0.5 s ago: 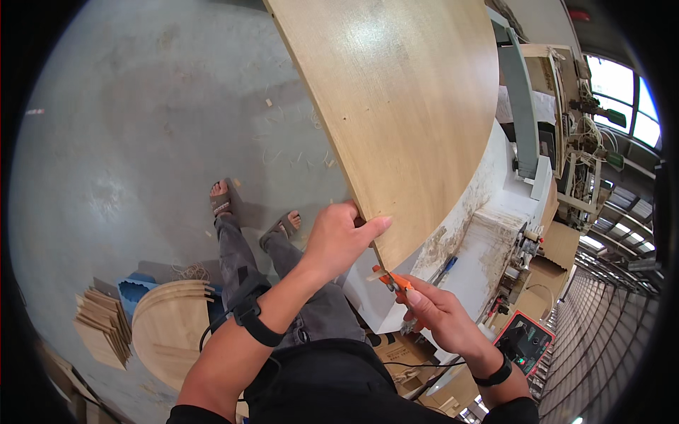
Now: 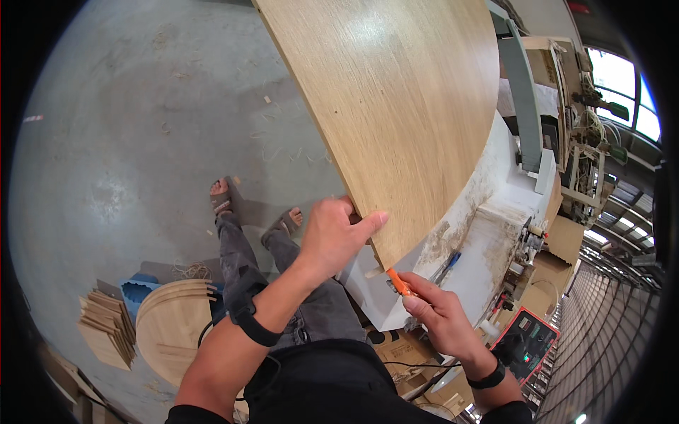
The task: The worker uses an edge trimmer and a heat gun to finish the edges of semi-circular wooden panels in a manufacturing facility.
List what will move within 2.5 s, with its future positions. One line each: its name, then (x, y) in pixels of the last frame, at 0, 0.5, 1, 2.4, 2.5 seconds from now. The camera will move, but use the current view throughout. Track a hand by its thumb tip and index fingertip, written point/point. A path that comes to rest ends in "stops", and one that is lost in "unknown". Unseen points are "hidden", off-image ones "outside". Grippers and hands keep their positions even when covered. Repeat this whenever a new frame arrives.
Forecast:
semi-circular wooden panel: (390, 76) (389, 80) (389, 84) outside outside
orange edge-band cutter: (401, 285) (413, 278) (385, 289) (395, 248) (397, 245)
left hand: (382, 217)/(375, 214) (380, 267)/(396, 263) (357, 237)/(370, 233) (134, 235)/(138, 229) (118, 225)/(122, 220)
right hand: (408, 299)/(402, 278) (423, 279)/(410, 267) (401, 312)/(389, 289) (416, 240)/(397, 227) (420, 236)/(399, 221)

